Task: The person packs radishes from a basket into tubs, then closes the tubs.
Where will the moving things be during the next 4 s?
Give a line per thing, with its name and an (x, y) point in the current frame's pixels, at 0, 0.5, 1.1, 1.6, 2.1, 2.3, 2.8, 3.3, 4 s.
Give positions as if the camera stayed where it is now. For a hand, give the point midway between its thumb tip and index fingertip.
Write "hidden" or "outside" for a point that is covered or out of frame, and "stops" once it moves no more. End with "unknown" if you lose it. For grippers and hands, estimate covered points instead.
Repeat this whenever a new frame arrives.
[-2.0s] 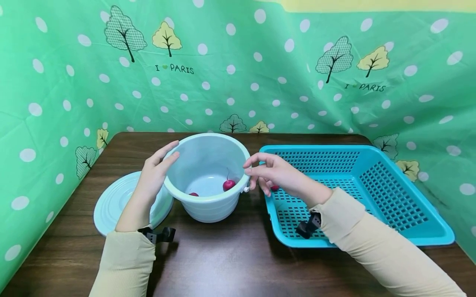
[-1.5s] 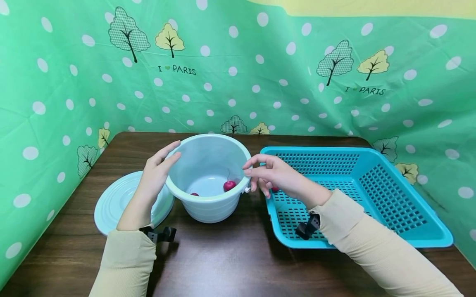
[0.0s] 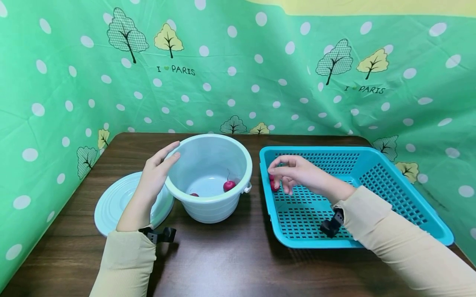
small red radish with thin stem: (274, 186) (274, 186) (274, 186) (275, 183) (275, 181) (276, 179) (280, 163) (265, 157) (236, 155)
right hand: (276, 173) (282, 177) (280, 184) (278, 186) (278, 186) (279, 182) (282, 166) (266, 159) (236, 158)

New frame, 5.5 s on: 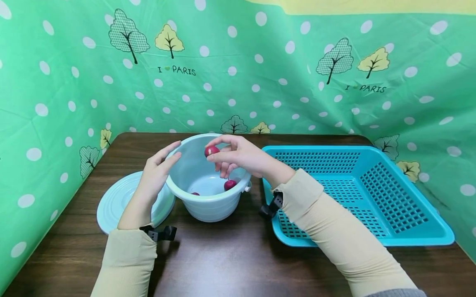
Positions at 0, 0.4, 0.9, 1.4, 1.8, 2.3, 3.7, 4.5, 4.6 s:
small red radish with thin stem: (212, 152) (214, 179) stops
small red radish with pale spot: (296, 179) (296, 179) (296, 179) (296, 179) (296, 179) (296, 179) (302, 180) (304, 184) (304, 185)
right hand: (214, 154) (216, 152) (234, 137) (261, 151) (279, 149) (290, 159) (307, 179) (309, 183) (309, 185)

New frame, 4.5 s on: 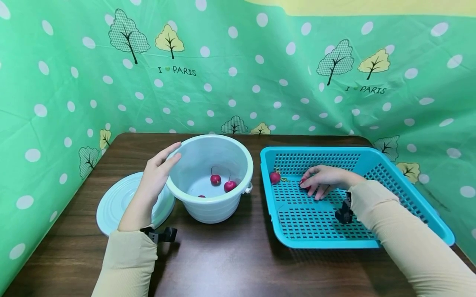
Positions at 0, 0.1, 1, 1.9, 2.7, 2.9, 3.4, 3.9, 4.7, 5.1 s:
small red radish with pale spot: (305, 185) (305, 186) (302, 179) (290, 165) (268, 159) (261, 158) (249, 159) (244, 151) (224, 150) (220, 149)
right hand: (309, 184) (309, 186) (309, 182) (298, 166) (274, 159) (267, 158) (254, 158) (249, 150) (228, 149) (223, 149)

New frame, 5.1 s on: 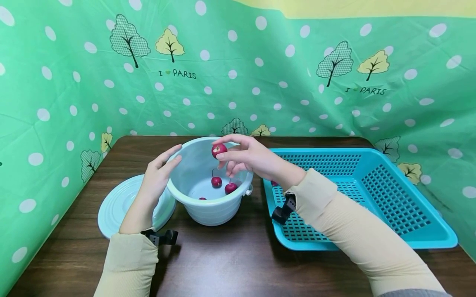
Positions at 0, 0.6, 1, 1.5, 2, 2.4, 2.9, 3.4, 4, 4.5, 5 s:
small red radish with pale spot: (219, 151) (215, 151) (214, 152) (211, 158) (211, 163) (211, 164) (220, 197) stops
right hand: (223, 150) (218, 151) (216, 153) (213, 160) (214, 165) (214, 165) (220, 160) (254, 154) (274, 153) (274, 162) (281, 167)

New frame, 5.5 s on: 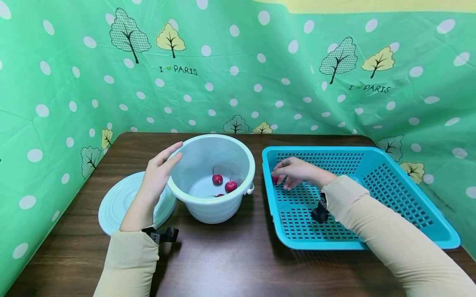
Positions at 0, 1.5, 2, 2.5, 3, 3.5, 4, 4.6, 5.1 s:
red radish with green leaves: (276, 178) (278, 179) (281, 182) (282, 184) (285, 191) (284, 199) (285, 197) (281, 187) (283, 187)
right hand: (280, 173) (282, 183) (285, 186) (287, 189) (286, 191) (286, 200) (288, 197) (284, 188) (285, 189)

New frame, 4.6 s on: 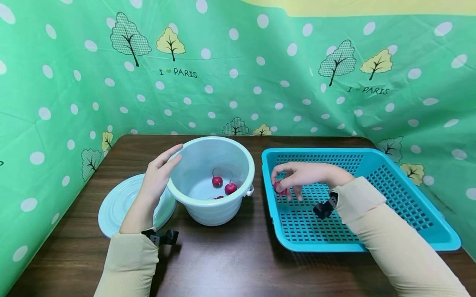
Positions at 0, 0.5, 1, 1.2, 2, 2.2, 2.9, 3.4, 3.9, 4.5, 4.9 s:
red radish with green leaves: (280, 189) (281, 189) (281, 187) (280, 188) (247, 169) (236, 167) (215, 162) (213, 167) (204, 189) stops
right hand: (283, 190) (285, 191) (286, 190) (285, 191) (250, 168) (239, 165) (217, 164) (214, 167) (213, 167) (214, 165) (226, 153)

